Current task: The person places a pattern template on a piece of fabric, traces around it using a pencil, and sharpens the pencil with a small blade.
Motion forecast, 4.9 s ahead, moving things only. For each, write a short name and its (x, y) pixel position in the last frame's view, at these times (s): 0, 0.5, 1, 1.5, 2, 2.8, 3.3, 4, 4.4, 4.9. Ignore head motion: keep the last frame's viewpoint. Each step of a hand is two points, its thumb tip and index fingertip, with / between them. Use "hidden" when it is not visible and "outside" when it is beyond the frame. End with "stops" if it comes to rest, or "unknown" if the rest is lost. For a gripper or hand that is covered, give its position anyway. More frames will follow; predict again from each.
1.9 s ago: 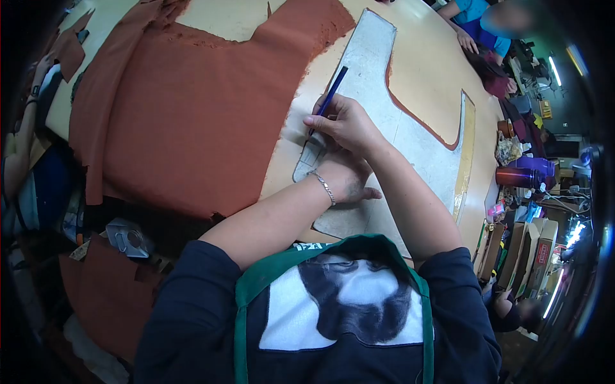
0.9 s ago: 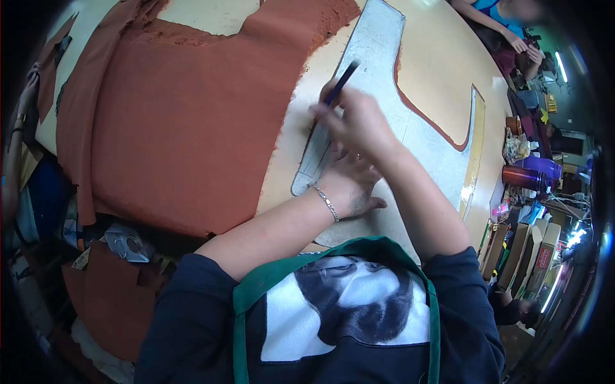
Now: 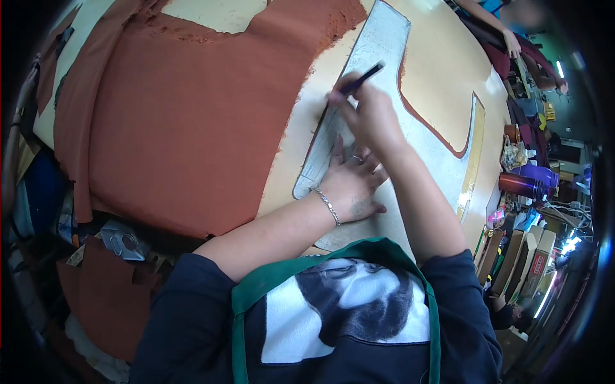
blue pencil: (356, 84) (368, 72) (385, 30) (336, 159) (443, 169) (417, 167) (342, 109) (372, 63) (343, 102) (361, 74)
left hand: (381, 209)/(388, 164) (383, 204)/(390, 160) (382, 207)/(392, 162) (382, 198)/(390, 162) (393, 205)/(397, 189) (376, 181)/(370, 172) (353, 225)/(353, 186) stops
right hand: (330, 97)/(341, 94) (342, 80)/(349, 80) (361, 33)/(367, 35) (315, 180)/(323, 166) (443, 157)/(436, 161) (408, 161)/(403, 158) (316, 129)/(326, 124) (345, 73)/(352, 71) (317, 123)/(324, 118) (336, 86)/(342, 82)

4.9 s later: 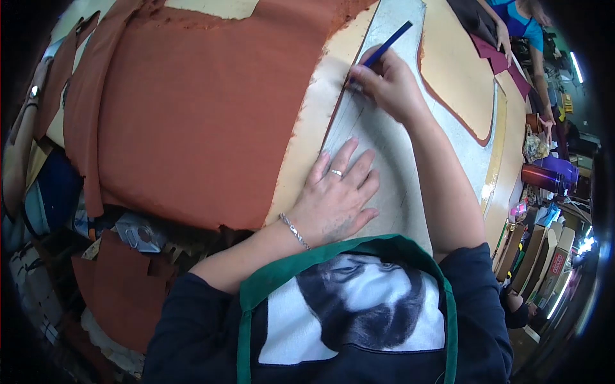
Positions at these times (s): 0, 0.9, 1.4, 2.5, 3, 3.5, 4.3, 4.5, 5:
blue pencil: (378, 54) (485, 177) (469, 231) (433, 238) (434, 247) (428, 253) (422, 251) (430, 266) (430, 257)
black thread snips: (495, 252) (495, 252) (495, 252) (495, 252) (501, 256) (445, 251) (440, 249) (465, 235) (440, 256)
left hand: (376, 213)/(374, 177) (402, 196)/(400, 188) (448, 224)/(450, 221) (436, 238)/(439, 227) (437, 248)/(443, 235) (440, 251)/(443, 238) (435, 253)/(431, 243) (437, 268)/(437, 259) (439, 260)/(436, 256)
right hand: (352, 67)/(359, 63) (488, 162)/(479, 173) (474, 227)/(465, 228) (499, 253)/(502, 254) (500, 253)/(501, 247) (441, 259)/(445, 239) (439, 255)/(442, 239) (463, 238)/(460, 228) (438, 265)/(439, 248)

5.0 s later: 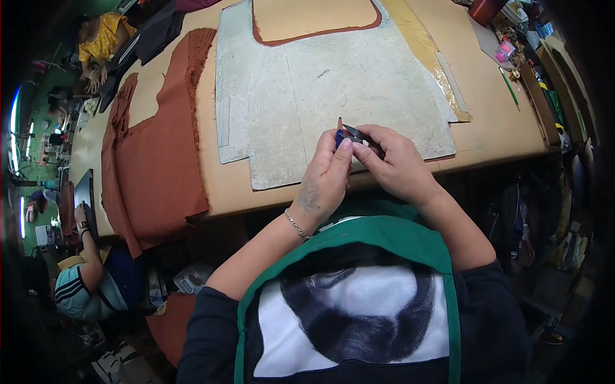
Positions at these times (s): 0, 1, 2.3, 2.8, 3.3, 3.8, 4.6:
blue pencil: (337, 147) (332, 153) (329, 155) (331, 160) (327, 161) (332, 159) (332, 162)
black thread snips: (361, 139) (361, 145) (363, 147) (360, 160) (355, 159) (361, 160) (362, 158)
left hand: (347, 141)/(356, 143) (340, 143)/(346, 156) (340, 146)/(345, 147) (344, 152)/(347, 156) (341, 152)/(342, 154) (334, 155)/(344, 141) (344, 152)/(351, 165)
right hand: (356, 147)/(358, 134) (351, 151)/(357, 139) (350, 155)/(357, 153) (355, 143)/(354, 151) (348, 147)/(350, 150) (350, 158)/(356, 153) (350, 159)/(355, 154)

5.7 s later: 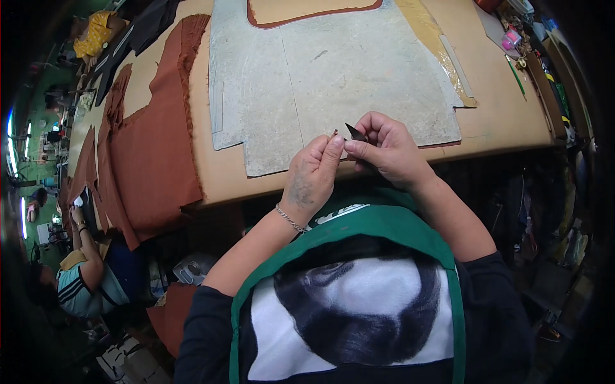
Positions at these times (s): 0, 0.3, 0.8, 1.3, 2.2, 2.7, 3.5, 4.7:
left hand: (338, 139)/(340, 159) (340, 141)/(346, 154) (341, 139)/(344, 159) (337, 136)/(342, 153) (343, 138)/(349, 152) (343, 144)/(348, 146) (338, 137)/(346, 140) (343, 141)/(349, 152)
right hand: (347, 143)/(353, 139) (345, 146)/(352, 141) (347, 143)/(353, 141) (352, 139)/(359, 134) (347, 141)/(354, 138) (346, 144)/(352, 142) (355, 134)/(361, 132) (345, 143)/(353, 141)

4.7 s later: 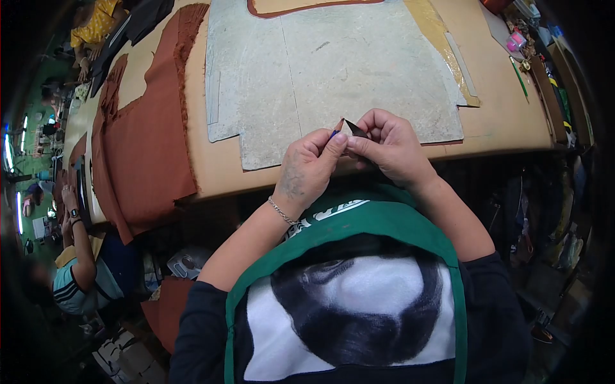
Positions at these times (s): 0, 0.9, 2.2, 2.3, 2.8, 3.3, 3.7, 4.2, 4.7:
blue pencil: (332, 138) (330, 138) (331, 137) (331, 136) (328, 141) (330, 137) (326, 142) (324, 133) (322, 163)
black thread snips: (358, 135) (358, 134) (357, 136) (357, 137) (363, 133) (358, 134) (362, 134) (364, 132) (374, 120)
left hand: (344, 136)/(350, 147) (344, 135)/(352, 148) (340, 135)/(344, 148) (341, 136)/(345, 144) (345, 133)/(347, 146) (340, 135)/(346, 144) (346, 133)/(342, 148) (339, 130)/(340, 147) (325, 147)/(345, 158)
right hand: (347, 138)/(355, 136) (347, 136)/(353, 136) (344, 139)/(352, 137) (345, 139)/(352, 137) (349, 135)/(358, 133) (347, 137)/(354, 135) (350, 137)/(358, 134) (352, 135)/(360, 132) (347, 133)/(351, 119)

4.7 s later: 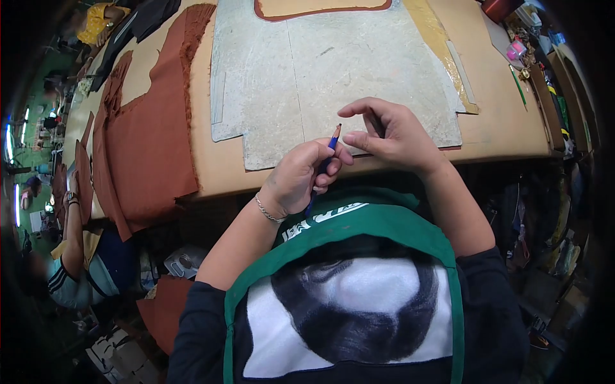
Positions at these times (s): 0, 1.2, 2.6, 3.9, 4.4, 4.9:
blue pencil: (324, 165) (303, 153) (315, 138) stops
black thread snips: (376, 125) (361, 186) (344, 131) (350, 128) (349, 134) (352, 132)
left hand: (328, 149)/(346, 160) (302, 129)/(326, 119) (323, 132)/(334, 152) (320, 131)/(339, 148) (327, 134)/(335, 150) (326, 130)/(329, 159)
right hand: (349, 136)/(353, 123) (353, 177)/(340, 172) (329, 133)/(335, 134) (337, 125)/(343, 125) (333, 133)/(340, 134) (333, 132)/(342, 131)

